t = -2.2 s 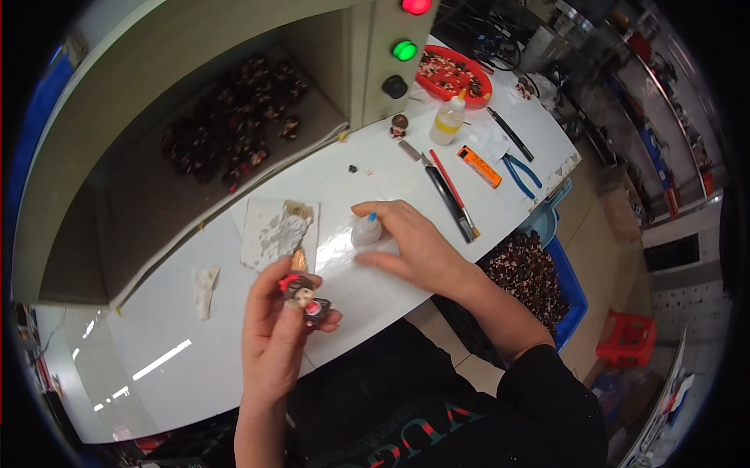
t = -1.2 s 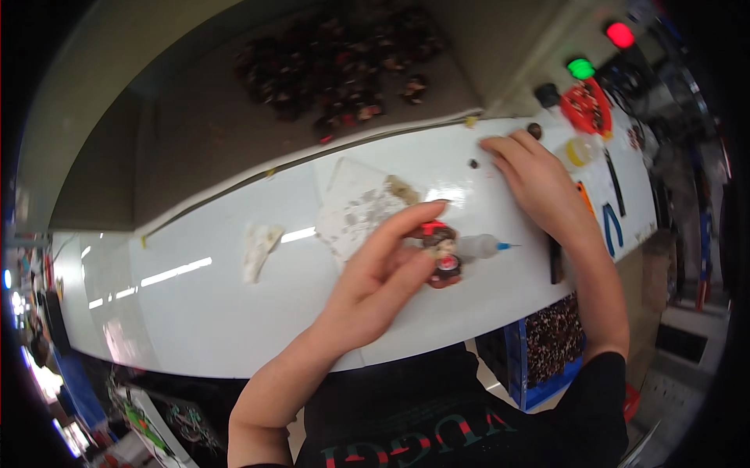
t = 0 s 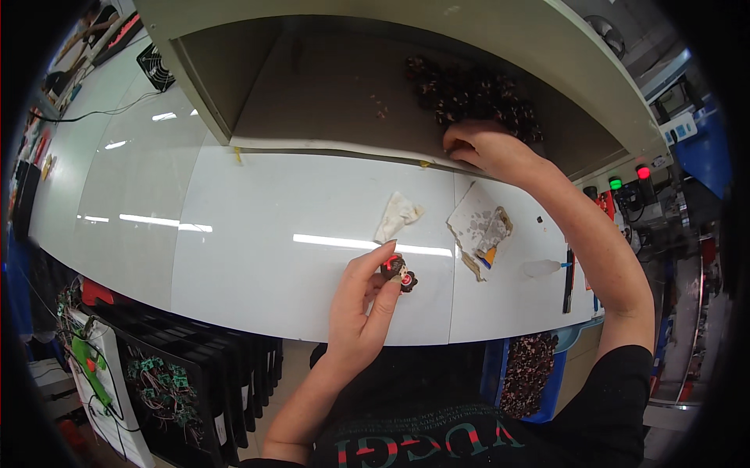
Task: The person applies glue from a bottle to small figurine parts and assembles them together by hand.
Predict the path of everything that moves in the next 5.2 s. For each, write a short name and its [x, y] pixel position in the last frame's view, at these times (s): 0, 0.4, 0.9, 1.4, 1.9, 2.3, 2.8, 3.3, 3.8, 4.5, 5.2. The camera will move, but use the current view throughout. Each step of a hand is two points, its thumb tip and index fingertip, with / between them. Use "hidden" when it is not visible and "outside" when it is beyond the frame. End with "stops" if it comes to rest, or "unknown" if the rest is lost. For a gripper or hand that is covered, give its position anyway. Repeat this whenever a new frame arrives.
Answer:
small brown doll figurine with red bow: [400, 273] [374, 269] [372, 272] [359, 290] [367, 282] [373, 280] [369, 284] [354, 287] [345, 288] [339, 290] [349, 282]
tiny beige figurine part: hidden hidden hidden hidden [433, 263] [437, 269] [417, 288] hidden hidden [394, 281] hidden
left hand: [396, 287]/[391, 247] [370, 282]/[367, 243] [365, 285]/[364, 246] [355, 302]/[354, 259] [357, 291]/[354, 249] [364, 289]/[361, 248] [361, 293]/[358, 255] [352, 299]/[347, 264] [345, 299]/[339, 271] [335, 300]/[336, 263] [340, 289]/[344, 247]
right hand: [457, 155]/[453, 147] [439, 149]/[435, 143] [419, 130]/[415, 124] [365, 107]/[367, 101] [443, 256]/[427, 252] [448, 263]/[430, 258] [429, 278]/[418, 281] [379, 289]/[376, 288] [366, 296]/[369, 295] [398, 280]/[396, 275] [429, 179]/[427, 172]

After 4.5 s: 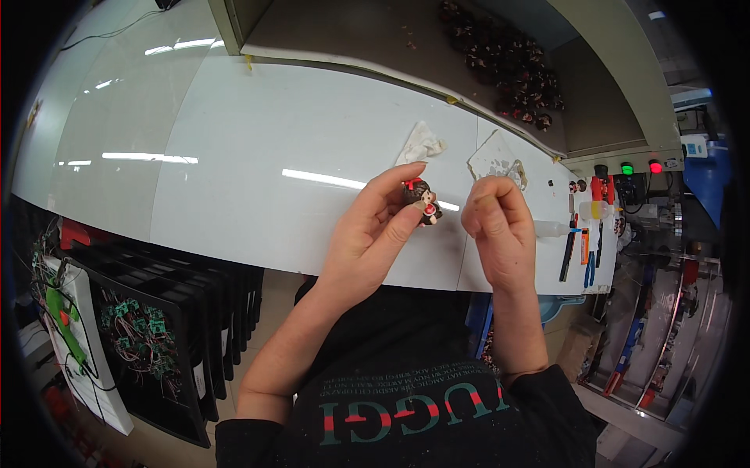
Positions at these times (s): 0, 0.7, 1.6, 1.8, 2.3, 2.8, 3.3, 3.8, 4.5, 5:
small brown doll figurine with red bow: [422, 201] [440, 191] [446, 185] [437, 180] [441, 181] [430, 192] [426, 199] [421, 202] [419, 206] [431, 205]
tiny beige figurine part: hidden hidden hidden hidden [493, 164] [452, 216] hidden hidden hidden [444, 222]
left hand: [417, 212]/[420, 170] [433, 197]/[434, 152] [437, 190]/[434, 143] [428, 187]/[425, 141] [432, 188]/[432, 144] [420, 198]/[421, 153] [414, 207]/[420, 162] [412, 210]/[418, 165] [412, 211]/[422, 178] [421, 210]/[429, 162]
right hand: [488, 198]/[482, 193] [514, 107]/[511, 101] [500, 82]/[497, 77] [499, 80]/[497, 76] [492, 171]/[491, 156] [457, 219]/[460, 207] [444, 227]/[449, 216] [440, 225]/[438, 217] [435, 219]/[434, 208] [463, 217]/[458, 203]

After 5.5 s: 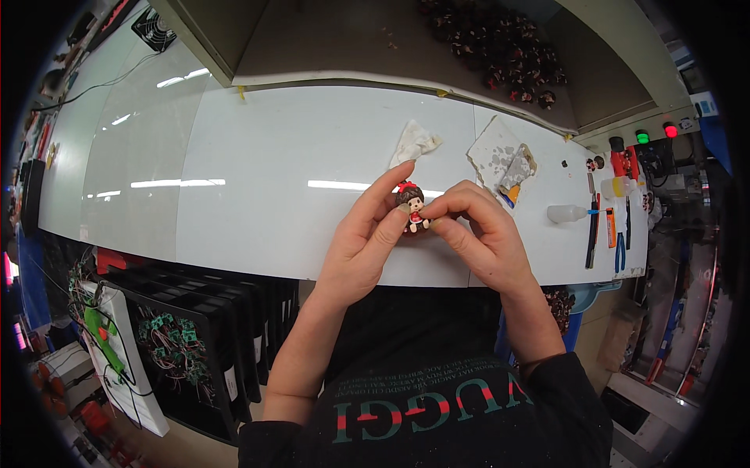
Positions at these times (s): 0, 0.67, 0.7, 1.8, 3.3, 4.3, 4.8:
small brown doll figurine with red bow: [412, 207] [368, 112] [359, 93] [307, 22] [274, 29] [265, 55] [432, 198]
tiny beige figurine part: hidden hidden hidden hidden hidden [360, 10] [530, 231]
left hand: [402, 212]/[407, 165] [351, 121]/[358, 70] [340, 100]/[350, 53] [305, 33]/[304, 5] [267, 35]/[272, 13] [259, 57]/[265, 26] [416, 199]/[418, 137]
right hand: [440, 226]/[432, 216] [448, 37]/[445, 31] [443, 34]/[440, 28] outside outside [366, 9]/[350, 9] [539, 231]/[529, 221]

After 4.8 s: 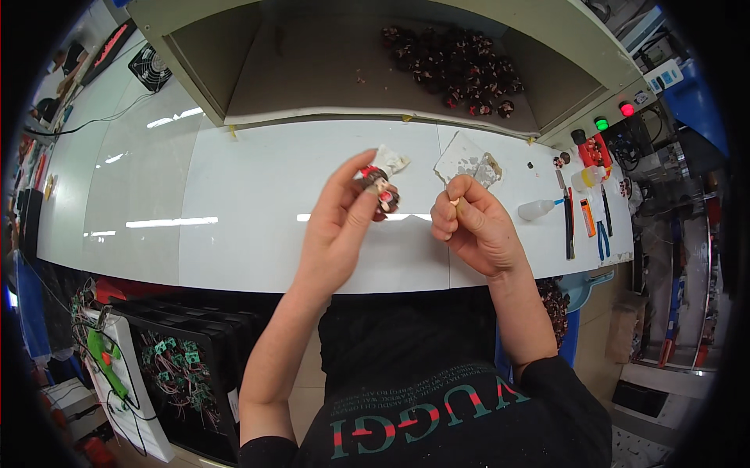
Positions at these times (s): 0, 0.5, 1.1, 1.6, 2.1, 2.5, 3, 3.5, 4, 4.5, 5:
small brown doll figurine with red bow: [380, 191] [495, 237] [593, 237] [599, 221] [592, 218] [561, 221] [547, 237] [555, 234] [571, 232] [545, 234] [544, 235]
red bowl of small parts: [595, 153] [595, 153] [595, 153] [595, 153] [595, 153] [595, 153] [595, 153] [595, 153] [595, 153] [606, 148] [621, 165]
tiny beige figurine part: hidden hidden hidden hidden hidden [653, 213] [572, 249] [594, 246] hidden hidden hidden
left hand: [367, 191]/[367, 152] [492, 239]/[478, 201] [596, 232]/[587, 205] [602, 218]/[593, 193] [595, 215]/[585, 190] [561, 221]/[552, 193] [544, 242]/[539, 210] [549, 239]/[544, 206] [571, 233]/[563, 202] [548, 233]/[534, 204] [547, 234]/[531, 205]
right hand: [461, 201]/[453, 195] [507, 118]/[503, 106] [666, 202]/[663, 197] [639, 169]/[637, 163] [641, 161]/[641, 159] [648, 210]/[652, 209] [570, 255]/[577, 245] [590, 249]/[598, 239] [642, 174]/[642, 172] [630, 164]/[629, 159] [636, 160]/[635, 159]

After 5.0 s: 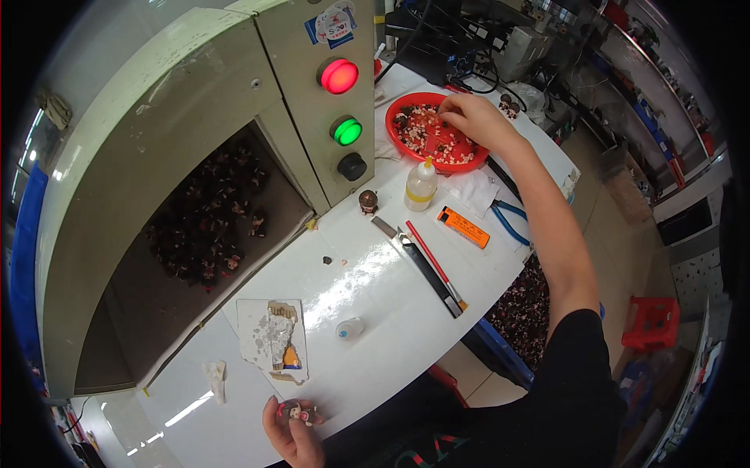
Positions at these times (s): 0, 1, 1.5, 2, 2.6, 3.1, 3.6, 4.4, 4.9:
small brown doll figurine with red bow: [298, 413] [291, 420] [287, 433] [300, 421] [301, 417] [300, 415] [304, 418] [295, 424] [298, 435]
tiny beige figurine part: hidden hidden [325, 440] [364, 411] hidden hidden hidden hidden hidden
tiny beige figurine part: hidden hidden hidden hidden hidden hidden hidden [460, 315] [342, 428]
left hand: [295, 415]/[270, 394] [288, 427]/[268, 401] [287, 441]/[265, 414] [296, 432]/[274, 405] [297, 424]/[271, 401] [297, 417]/[269, 396] [294, 421]/[266, 398] [291, 431]/[269, 407] [297, 442]/[276, 417]
right hand: [440, 121]/[442, 118] [466, 240]/[466, 232] [323, 442]/[328, 431] [370, 403]/[362, 409] [470, 144]/[471, 142] [436, 142]/[430, 136] [444, 137]/[440, 134] [459, 318]/[446, 303] [343, 431]/[345, 422]

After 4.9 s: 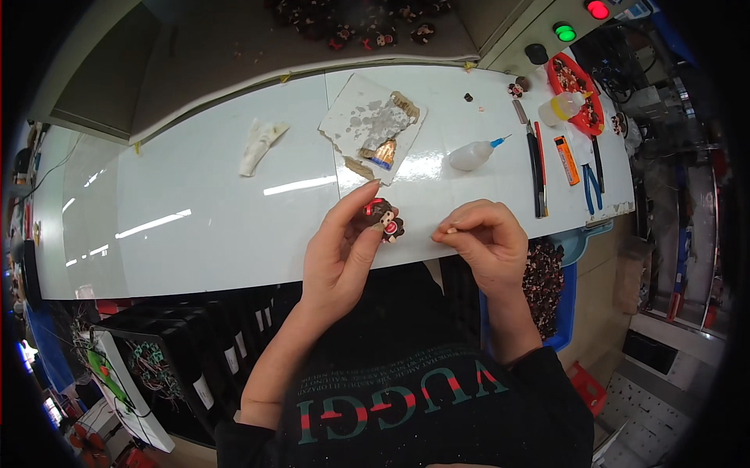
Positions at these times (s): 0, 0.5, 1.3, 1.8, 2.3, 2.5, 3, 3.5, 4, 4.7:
small brown doll figurine with red bow: [384, 220] [394, 225] [392, 229] [376, 226] [369, 228] [367, 228] [362, 224] stops
tiny beige figurine part: [451, 230] [418, 239] [415, 236] [413, 235] hidden hidden hidden [373, 237] stops
left hand: [374, 231]/[370, 183] [385, 237]/[386, 194] [386, 239]/[392, 197] [366, 238]/[367, 191] [363, 239]/[362, 191] [362, 239]/[361, 191] [357, 234]/[362, 192] [343, 226]/[353, 176] [355, 225]/[362, 181] [349, 230]/[354, 187]
right hand: [450, 236]/[462, 223] [420, 247]/[438, 221] [414, 245]/[418, 230] [414, 235]/[412, 227] [393, 239]/[390, 233] [392, 239]/[391, 233] [382, 239]/[388, 216] [388, 230]/[386, 219] [382, 237]/[379, 229] [374, 263]/[394, 222]

